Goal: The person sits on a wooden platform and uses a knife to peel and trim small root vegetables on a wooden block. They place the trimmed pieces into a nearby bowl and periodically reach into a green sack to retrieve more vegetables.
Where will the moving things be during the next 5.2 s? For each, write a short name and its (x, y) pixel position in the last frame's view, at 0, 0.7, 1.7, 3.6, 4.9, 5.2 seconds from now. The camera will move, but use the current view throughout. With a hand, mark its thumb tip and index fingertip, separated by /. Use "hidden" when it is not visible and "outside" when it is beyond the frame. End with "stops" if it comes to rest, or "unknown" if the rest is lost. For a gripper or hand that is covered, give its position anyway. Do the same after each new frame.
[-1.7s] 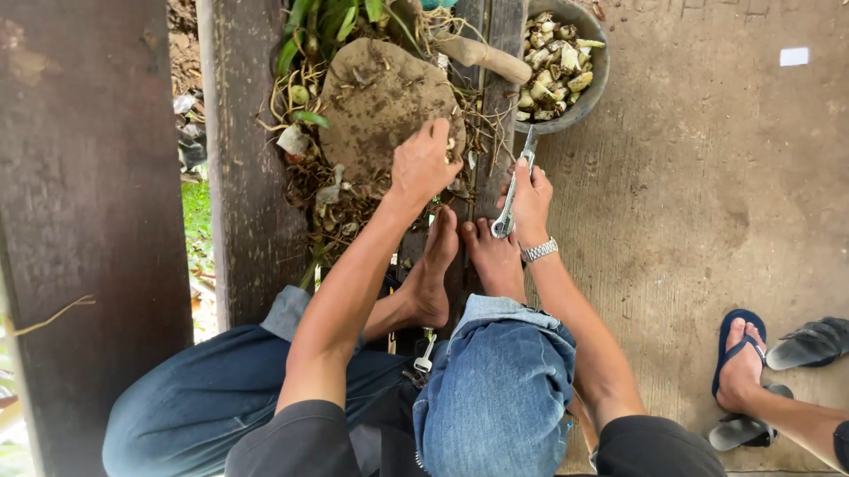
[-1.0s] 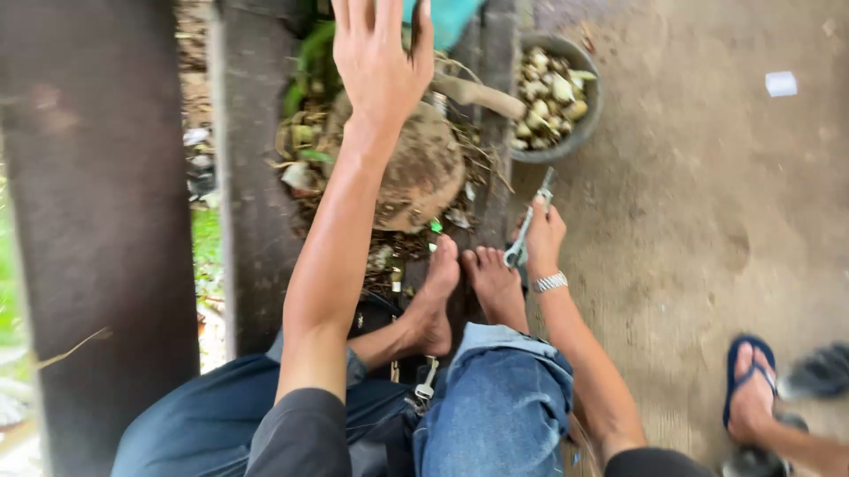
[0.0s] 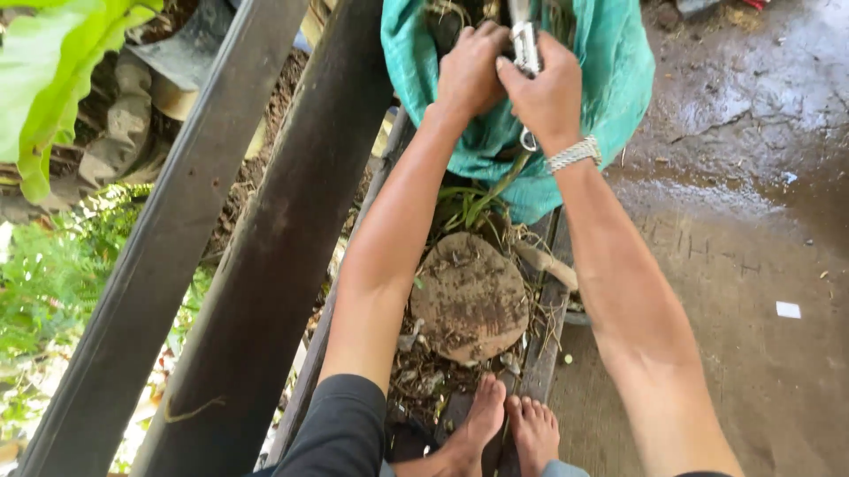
silver utility knife: (525, 56) (596, 98) (594, 116) hidden (653, 27) (630, 18)
green woven sack: (531, 93) (520, 94) (523, 102) (525, 66) (555, 95) (554, 95)
clump of dirty brown bulbs: hidden (462, 12) (482, 45) (498, 17) (477, 34) (417, 170)
left hand: (500, 64)/(508, 45) (468, 14)/(463, 13) (476, 36)/(473, 25) (510, 14)/(514, 9) (451, 9)/(439, 36) (394, 147)/(400, 160)
right hand: (502, 65)/(517, 44) (565, 97)/(579, 98) (568, 106)/(574, 116) unknown

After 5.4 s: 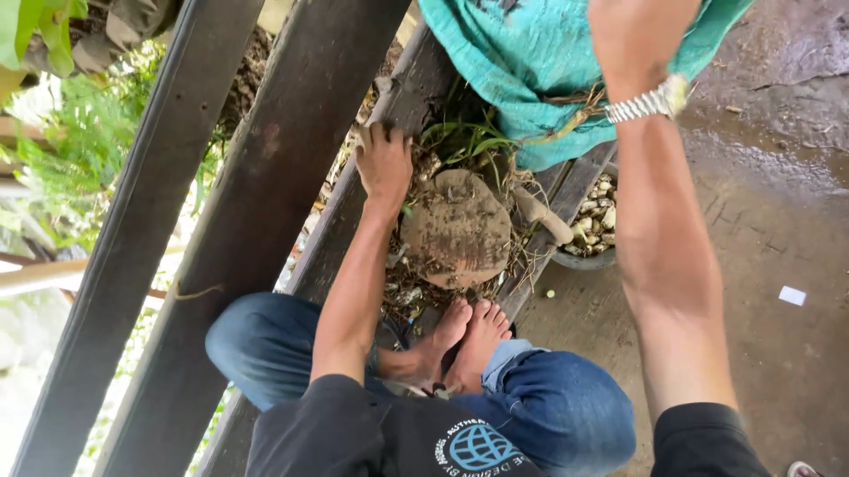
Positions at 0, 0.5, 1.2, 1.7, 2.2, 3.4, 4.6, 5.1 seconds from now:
silver utility knife: outside outside outside outside outside (486, 191) (540, 103) outside
green woven sack: (550, 69) (566, 27) (568, 19) outside (558, 64) (558, 64) (558, 64) (568, 4)
large reddish bulb: hidden hidden outside (440, 23) (375, 168) stops
bunch of bulbs with tangled roots: hidden hidden hidden hidden outside (436, 187) (456, 153) (456, 153)
left hand: (405, 138)/(395, 139) outside outside outside outside (430, 209)/(417, 178) (482, 29)/(482, 18) outside
right hand: outside outside outside outside outside (442, 204)/(478, 193) (516, 89)/(523, 93) outside

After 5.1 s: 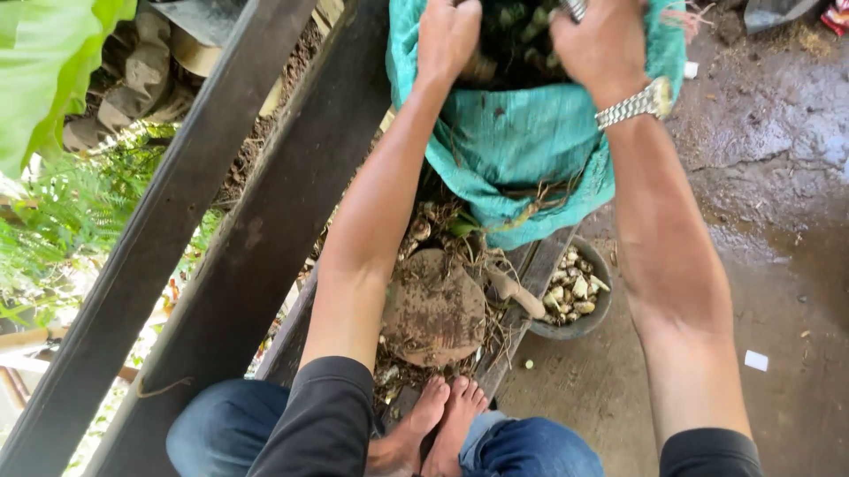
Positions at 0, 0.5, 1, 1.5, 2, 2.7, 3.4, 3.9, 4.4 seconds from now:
silver utility knife: (574, 8) outside outside (584, 83) (500, 192) (506, 168) (504, 190) (511, 192) (576, 108)
green woven sack: (531, 113) (532, 84) (534, 98) (525, 141) (532, 131) (513, 102) stops
brown bulb with green shoot: hidden hidden outside (410, 181) (400, 192) hidden hidden hidden hidden
bunch of bulbs with green leaves: hidden hidden hidden hidden hidden hidden hidden (462, 67) (523, 78)
left hand: (465, 10)/(468, 9) (509, 43)/outside (501, 10)/outside (412, 219)/(396, 194) (419, 215)/(405, 199) (449, 69)/(454, 22) (511, 65)/(516, 68) (482, 40)/(475, 18) (545, 90)/(520, 97)
right hand: (552, 14)/(575, 2) outside outside (536, 85)/(542, 78) (483, 185)/(485, 185) (504, 164)/(508, 156) (501, 186)/(511, 178) (501, 185)/(509, 178) (551, 122)/(569, 123)

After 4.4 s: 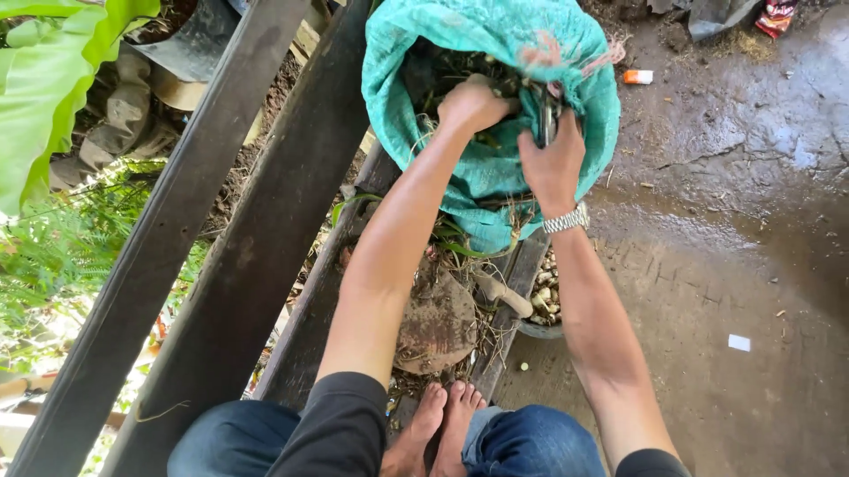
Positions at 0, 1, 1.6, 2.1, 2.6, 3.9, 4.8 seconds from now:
silver utility knife: (548, 117) (549, 130) (523, 202) (504, 255) (468, 305) (481, 335) (472, 356)
green woven sack: (494, 113) (507, 142) (489, 236) (474, 315) stops
bunch of bulbs with green leaves: (497, 93) (488, 114) (408, 204) (375, 276) (357, 311) (361, 342) (361, 342)
left hand: (518, 102)/(496, 110) (508, 133)/(487, 102) (376, 178)/(428, 170) (378, 288)/(378, 261) (364, 326)/(347, 296) (431, 340)/(424, 311) (449, 345)/(438, 311)

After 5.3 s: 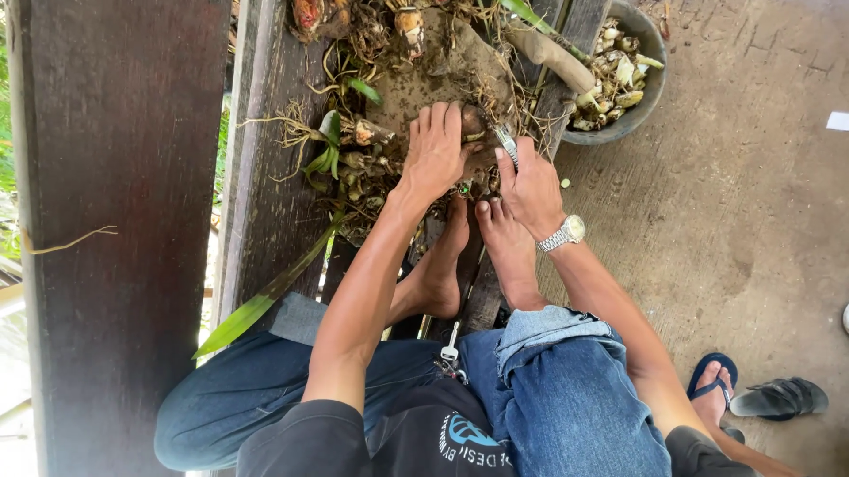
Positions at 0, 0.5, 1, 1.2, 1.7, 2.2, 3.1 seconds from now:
silver utility knife: (507, 144) (509, 144) (511, 147) (517, 144) (510, 148) (512, 151) (578, 93)
round brown bulb: (468, 125) (469, 123) (473, 122) (473, 126) (470, 134) (474, 137) (532, 90)
left hand: (467, 145)/(456, 108) (473, 144)/(459, 106) (480, 140)/(462, 100) (472, 149)/(466, 110) (459, 150)/(467, 130) (470, 144)/(472, 141) (535, 111)/(524, 65)
right hand: (499, 153)/(510, 152) (497, 153)/(509, 158) (497, 152)/(512, 162) (506, 154)/(520, 164) (500, 152)/(515, 159) (504, 156)/(518, 163) (539, 114)/(550, 106)

